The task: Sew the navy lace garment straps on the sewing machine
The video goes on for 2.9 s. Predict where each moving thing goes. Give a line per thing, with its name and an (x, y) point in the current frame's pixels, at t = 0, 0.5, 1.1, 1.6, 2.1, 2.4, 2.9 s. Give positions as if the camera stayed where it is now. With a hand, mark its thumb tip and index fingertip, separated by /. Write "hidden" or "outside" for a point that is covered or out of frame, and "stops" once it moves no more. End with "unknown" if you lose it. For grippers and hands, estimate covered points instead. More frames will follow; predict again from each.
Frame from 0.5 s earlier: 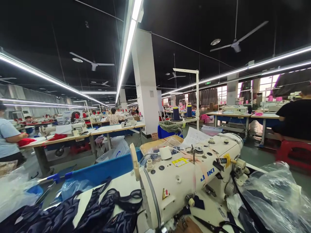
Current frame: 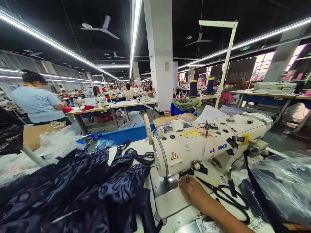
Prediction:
right hand: (185, 186)/(180, 191) (189, 187)/(186, 188) outside outside outside outside unknown

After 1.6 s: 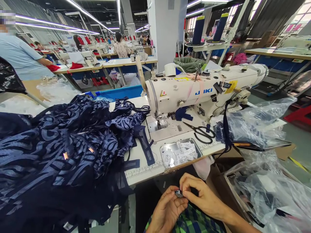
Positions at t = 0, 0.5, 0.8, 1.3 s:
left hand: (176, 193)/(178, 191) (175, 189)/(177, 189) (173, 185)/(177, 187) (174, 190)/(178, 192)
right hand: (183, 192)/(189, 199) (180, 188)/(187, 195) (186, 191)/(189, 197) (189, 192)/(192, 199)

